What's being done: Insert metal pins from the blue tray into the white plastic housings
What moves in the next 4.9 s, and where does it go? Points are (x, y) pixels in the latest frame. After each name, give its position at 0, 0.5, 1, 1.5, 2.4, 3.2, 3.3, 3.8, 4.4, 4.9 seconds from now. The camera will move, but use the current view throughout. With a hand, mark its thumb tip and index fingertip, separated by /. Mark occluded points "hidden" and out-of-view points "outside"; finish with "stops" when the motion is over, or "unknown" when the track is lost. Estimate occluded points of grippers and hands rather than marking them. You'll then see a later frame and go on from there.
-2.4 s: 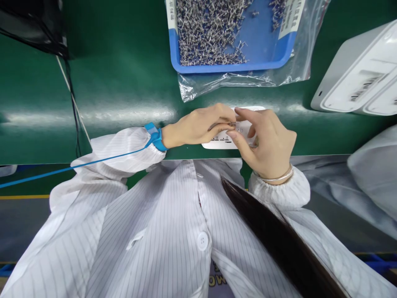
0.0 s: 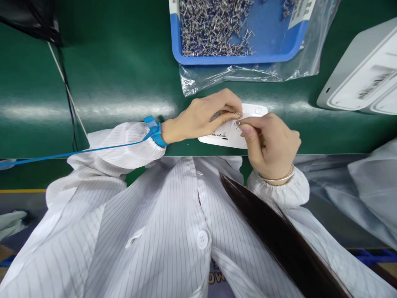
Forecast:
small metal pin: (239, 123) (245, 117) (249, 111) (252, 108) (240, 120) (232, 125) (232, 126) (242, 118) (241, 119) (232, 122)
left hand: (238, 116)/(238, 111) (235, 92)/(245, 85) (248, 93)/(279, 62) (264, 96)/(278, 79) (237, 128)/(242, 122) (240, 132)/(224, 132) (241, 135)/(227, 134) (239, 117)/(236, 121) (236, 135)/(255, 108) (233, 132)/(260, 101)
right hand: (242, 128)/(237, 125) (249, 124)/(245, 115) (252, 119)/(251, 111) (257, 114)/(254, 108) (245, 124)/(242, 121) (238, 127)/(237, 128) (239, 127)/(237, 129) (247, 122)/(241, 123) (246, 124)/(242, 122) (234, 128)/(237, 124)

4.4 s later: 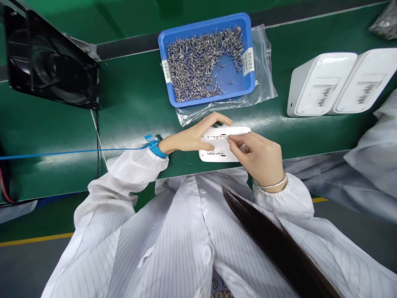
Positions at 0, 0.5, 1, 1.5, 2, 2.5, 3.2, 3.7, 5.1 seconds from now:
white plastic housing: (224, 144) (228, 146) (227, 145) (228, 145) (228, 145) (227, 144) (231, 144) stops
left hand: (224, 150)/(234, 129) (223, 148)/(237, 123) (213, 146)/(213, 146) (213, 143)/(214, 142) (211, 140)/(209, 142) (210, 101)/(213, 88) (223, 163)/(236, 126) (225, 161)/(237, 125) (226, 142)/(232, 128)
right hand: (231, 140)/(229, 140) (225, 145)/(227, 142) (226, 145)/(226, 142) (225, 144)/(227, 142) (224, 145)/(226, 142) (225, 145)/(226, 142) (225, 144)/(227, 146) (219, 143)/(222, 146) (271, 132)/(239, 145)

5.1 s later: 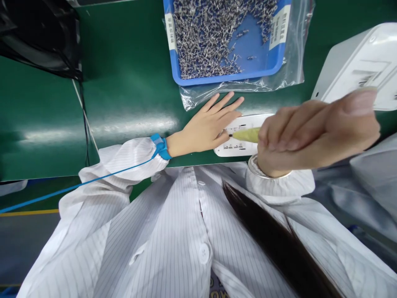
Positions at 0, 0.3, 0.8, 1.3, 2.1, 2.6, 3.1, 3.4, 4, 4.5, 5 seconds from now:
white plastic housing: (244, 136) (242, 136) (240, 135) (245, 136) (243, 136) (244, 139) (258, 138) (298, 150) hidden hidden hidden
yellow pointed hand tool: (249, 135) (242, 130) (240, 126) (238, 135) (237, 133) (231, 142) hidden hidden hidden hidden hidden
left hand: (235, 134)/(243, 117) (235, 135)/(245, 115) (233, 135)/(246, 115) (235, 143)/(248, 114) (234, 146)/(249, 114) (231, 142)/(247, 113) (259, 163)/(276, 114) (245, 166)/(293, 139) outside (236, 101)/(229, 110) (231, 125)/(234, 123)
right hand: (310, 125)/(256, 138) (327, 84)/(289, 132) (336, 70)/(292, 127) (241, 136)/(233, 149) (277, 122)/(231, 131) (226, 169)/(232, 170) (344, 10)/(299, 44) (256, 54)/(249, 53) (252, 43)/(248, 49) (236, 105)/(225, 107) (239, 122)/(233, 127)

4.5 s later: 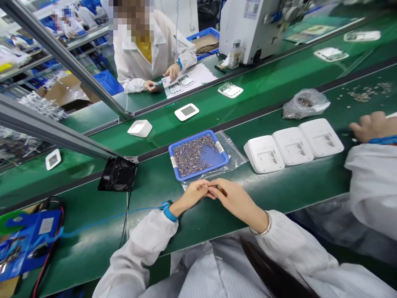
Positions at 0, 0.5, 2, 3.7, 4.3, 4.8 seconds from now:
white plastic housing: (264, 155) (264, 155) (237, 196) stops
yellow pointed hand tool: hidden hidden hidden (222, 205) (217, 193) (231, 199)
left hand: (210, 185)/(214, 188) (217, 197)/(220, 196) (232, 223)/(227, 183) (222, 199)/(224, 181) (225, 201)/(227, 183) (229, 204)/(227, 183)
right hand: (211, 187)/(208, 188) (220, 195)/(219, 199) (227, 201)/(229, 202) (226, 182)/(230, 202) (228, 167)/(231, 186) (318, 152)/(307, 165)

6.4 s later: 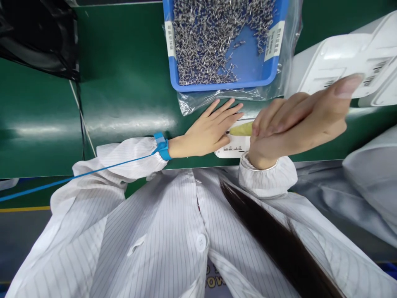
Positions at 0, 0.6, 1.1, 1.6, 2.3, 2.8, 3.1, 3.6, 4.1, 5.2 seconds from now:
white plastic housing: (242, 138) (247, 138) (268, 142) hidden hidden hidden hidden hidden hidden hidden
white plastic housing: (323, 66) (323, 66) (323, 66) (323, 66) (323, 66) (323, 73) (278, 123) (248, 133) stops
yellow pointed hand tool: (244, 130) (286, 142) (320, 151) hidden hidden hidden hidden hidden hidden hidden
left hand: (235, 138)/(247, 116) (235, 142)/(243, 117) (253, 165)/(279, 109) unknown

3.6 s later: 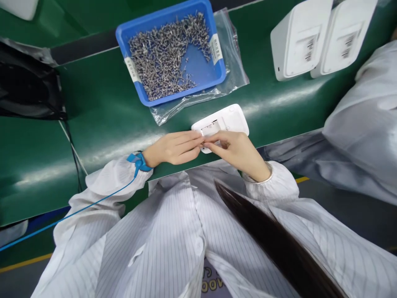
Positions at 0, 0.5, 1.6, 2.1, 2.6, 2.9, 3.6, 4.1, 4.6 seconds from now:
white plastic housing: (221, 127) (223, 127) (223, 130) (221, 132) (222, 135) (221, 135) (221, 133) (222, 135) (224, 135)
yellow pointed hand tool: hidden hidden hidden (204, 124) (202, 124) (206, 124) (196, 126) (207, 129) (204, 126)
left hand: (196, 152)/(200, 152) (209, 149)/(213, 114) (209, 144)/(212, 112) (206, 133)/(210, 118) stops
right hand: (206, 144)/(203, 146) (207, 133)/(210, 135) (226, 120)/(219, 121) (274, 58)/(231, 120) (250, 65)/(232, 121) (254, 81)/(205, 107) (231, 94)/(192, 111) (268, 91)/(207, 115) (258, 71)/(217, 118)

